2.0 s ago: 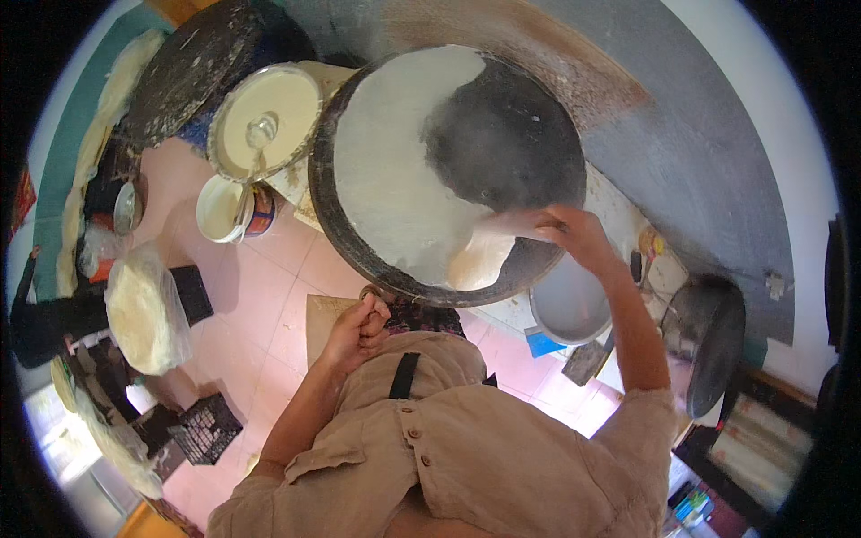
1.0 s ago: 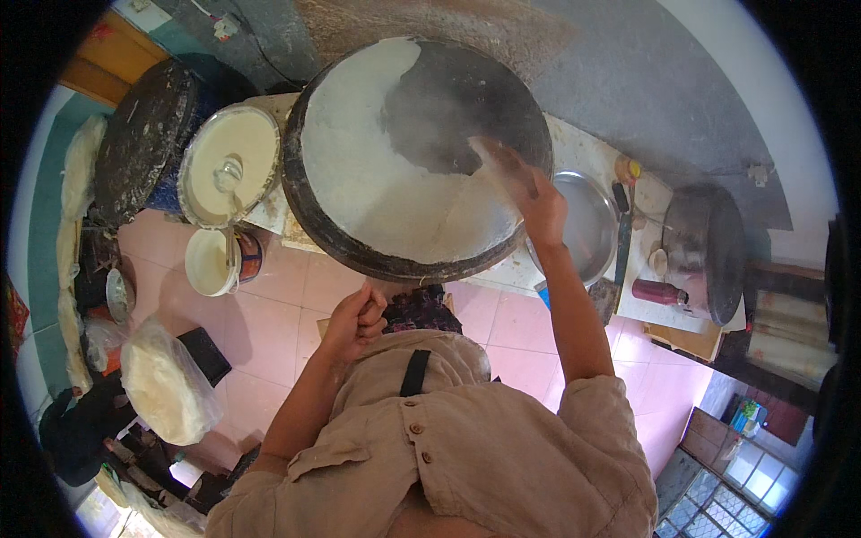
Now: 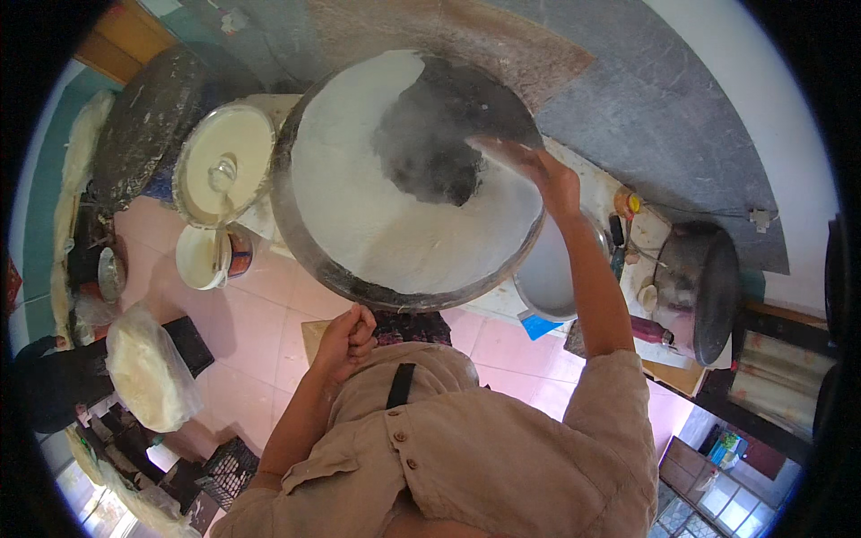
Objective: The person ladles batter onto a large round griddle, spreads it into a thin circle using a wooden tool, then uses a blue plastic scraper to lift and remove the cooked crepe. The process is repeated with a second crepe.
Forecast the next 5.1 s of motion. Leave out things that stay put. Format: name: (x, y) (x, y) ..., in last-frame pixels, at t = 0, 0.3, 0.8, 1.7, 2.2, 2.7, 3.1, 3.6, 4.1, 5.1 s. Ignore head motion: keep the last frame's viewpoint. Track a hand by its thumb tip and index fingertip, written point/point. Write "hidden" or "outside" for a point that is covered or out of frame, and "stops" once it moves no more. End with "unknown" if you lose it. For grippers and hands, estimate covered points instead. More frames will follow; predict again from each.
wooden batter spreader: (509, 155) (520, 166) (515, 147) (549, 111) (506, 85) (470, 65) (439, 111) (432, 150) (441, 171) (492, 173)
left hand: (353, 303)/(366, 325) (354, 301)/(369, 320) (366, 301)/(378, 323) (312, 284)/(326, 303) (295, 271)/(310, 290) (295, 276)/(307, 296) (298, 273)/(310, 293) (308, 285)/(322, 305) (318, 293)/(333, 314) (329, 287)/(339, 312)
right hand: (527, 171)/(530, 158) (544, 178)/(545, 166) (534, 150)/(529, 143) (544, 111)/(556, 122) (505, 89)/(518, 90) (483, 79)/(492, 68) (464, 119)/(468, 112) (462, 154)/(450, 140) (470, 161)/(461, 160) (514, 203)/(512, 190)

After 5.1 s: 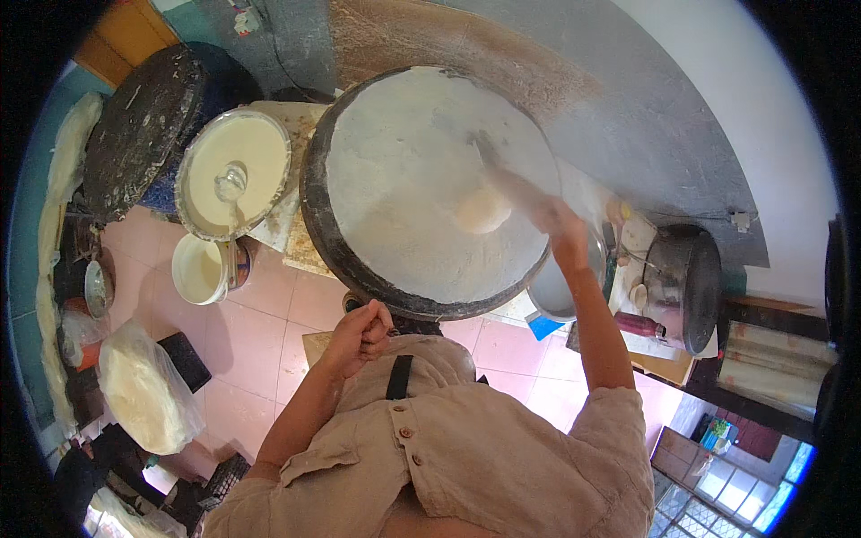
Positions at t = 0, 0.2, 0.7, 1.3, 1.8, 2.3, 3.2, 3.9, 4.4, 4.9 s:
wooden batter spreader: (518, 191) (492, 224) (485, 210) (500, 144) (542, 140) (421, 164) (246, 135) (508, 141) (511, 128) (447, 126)
left hand: (371, 300)/(384, 324) (368, 296)/(382, 320) (362, 301)/(377, 323) (363, 305)/(380, 324) (352, 294)/(364, 314) (322, 274)/(333, 294) (269, 307)/(283, 325) (285, 304)/(301, 323) (328, 307)/(346, 330) (335, 309)/(364, 341)
right hand: (538, 219)/(535, 207) (517, 236)/(513, 222) (514, 214)/(509, 205) (517, 150)/(511, 141) (544, 148)/(553, 143) (450, 169)/(450, 163) (250, 142)/(262, 137) (524, 159)/(523, 149) (526, 148)/(524, 138) (473, 146)/(468, 136)

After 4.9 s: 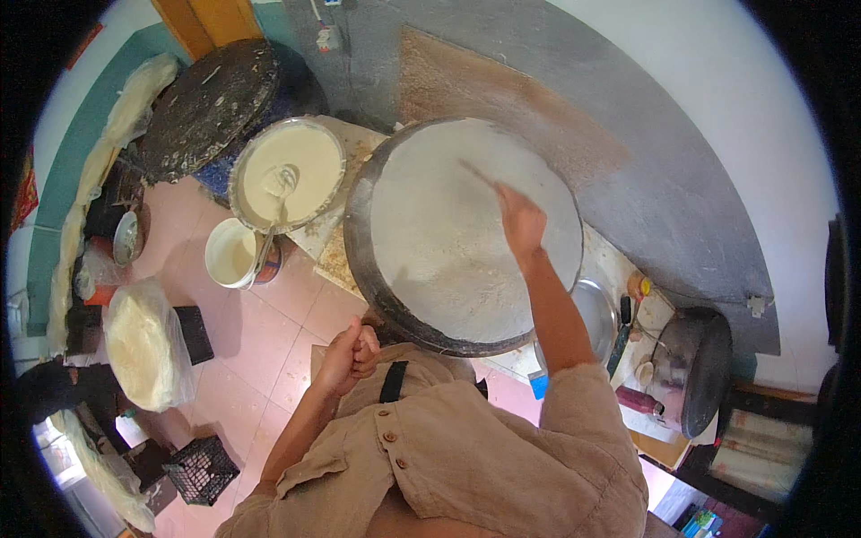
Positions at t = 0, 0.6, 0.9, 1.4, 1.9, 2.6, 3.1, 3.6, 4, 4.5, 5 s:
wooden batter spreader: (484, 176) (541, 192) (545, 211) (553, 244) (554, 259) (530, 302) (556, 249) (538, 233) (600, 277) (556, 313) (544, 296)
left hand: (350, 316)/(369, 351) (361, 303)/(388, 311) (369, 281)/(392, 273) (307, 275)/(324, 266) (314, 204)/(332, 193) (313, 271)/(326, 264) (369, 304)/(384, 303) (353, 292)/(368, 289) (322, 306)/(336, 297) (341, 336)/(353, 333) (394, 378)/(400, 374)
right hand: (504, 198)/(501, 188) (541, 205)/(542, 190) (538, 226)/(540, 210) (568, 264)/(570, 250) (566, 286)/(571, 274) (544, 319)/(542, 308) (557, 256)/(557, 243) (555, 263)/(558, 248) (596, 297)/(605, 290) (547, 326)/(552, 322) (541, 305)/(545, 306)

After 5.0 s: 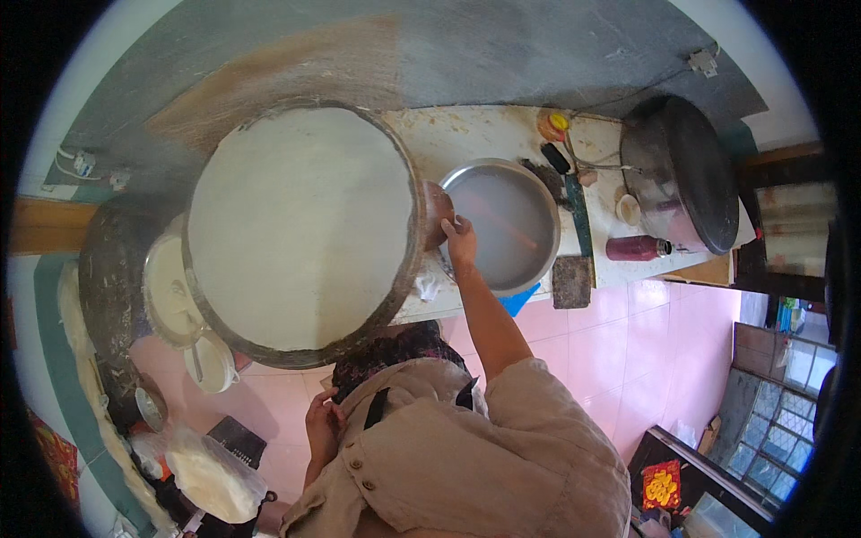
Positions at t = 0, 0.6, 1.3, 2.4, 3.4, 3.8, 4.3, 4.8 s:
blue plastic scraper: (517, 300) (511, 296) (349, 406) (245, 445) (261, 413) (266, 418) (274, 418) (317, 404)
left hand: (328, 402)/(336, 393) (360, 405)/(369, 392) (352, 411)/(342, 406) (243, 448)/(260, 436) (260, 415)/(265, 403) (266, 418)/(273, 408) (270, 421)/(280, 420) (309, 407)/(317, 410)
right hand: (446, 223)/(456, 219) (505, 304)/(506, 309) (366, 399)/(354, 395) (325, 419)/(308, 413) (326, 411)/(309, 408) (330, 412)/(312, 411) (335, 422)/(322, 412) (474, 355)/(471, 352)

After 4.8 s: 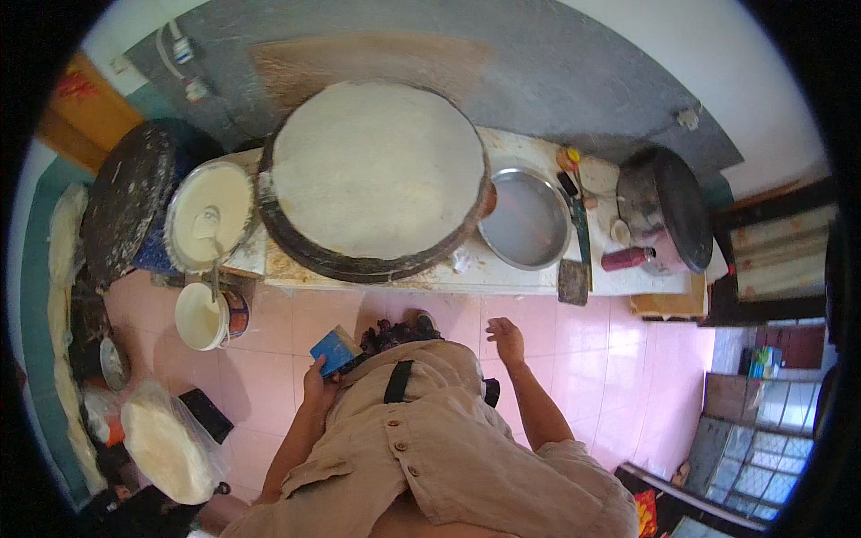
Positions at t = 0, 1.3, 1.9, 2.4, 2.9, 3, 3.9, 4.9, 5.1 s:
blue plastic scraper: (334, 351) (383, 270) (477, 252) (482, 224) (504, 192) (502, 179) (439, 91) (361, 79) (343, 82)
left hand: (322, 355)/(330, 360) (375, 300)/(369, 277) (403, 343)/(406, 324) (375, 346)/(379, 334) (360, 361)/(364, 351) (360, 362)/(362, 351) (391, 319)/(390, 312) stops
right hand: (493, 323)/(489, 324) (417, 321)/(413, 302) (482, 252)/(484, 248) (481, 223)/(486, 221) (499, 191)/(514, 192) (498, 179)/(516, 179) (437, 94)/(448, 77) (360, 76)/(357, 59) (341, 80)/(336, 62)

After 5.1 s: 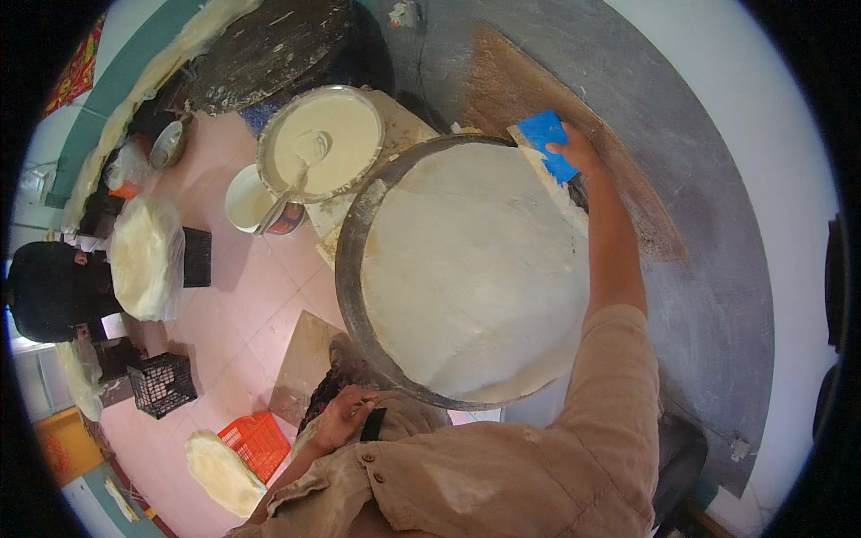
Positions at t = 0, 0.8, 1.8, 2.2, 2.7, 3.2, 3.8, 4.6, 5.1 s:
blue plastic scraper: (546, 147) (387, 164) (349, 386) (473, 417) (483, 395) (408, 357) (304, 345) (273, 345) (261, 350)
left hand: (373, 406)/(375, 398) (360, 401)/(362, 390) (289, 418)/(304, 405) (259, 400)/(287, 390) (298, 411)/(317, 409) (305, 413)/(325, 411) (302, 369)/(310, 346) (261, 315)/(288, 317) (255, 327)/(289, 329)
right hand: (547, 145)/(559, 121) (400, 168)/(384, 142) (360, 366)/(352, 364) (474, 424)/(484, 417) (489, 397)/(502, 396) (418, 356)/(434, 359) (313, 376)/(314, 360) (273, 401)/(258, 388) (258, 420)/(242, 411)

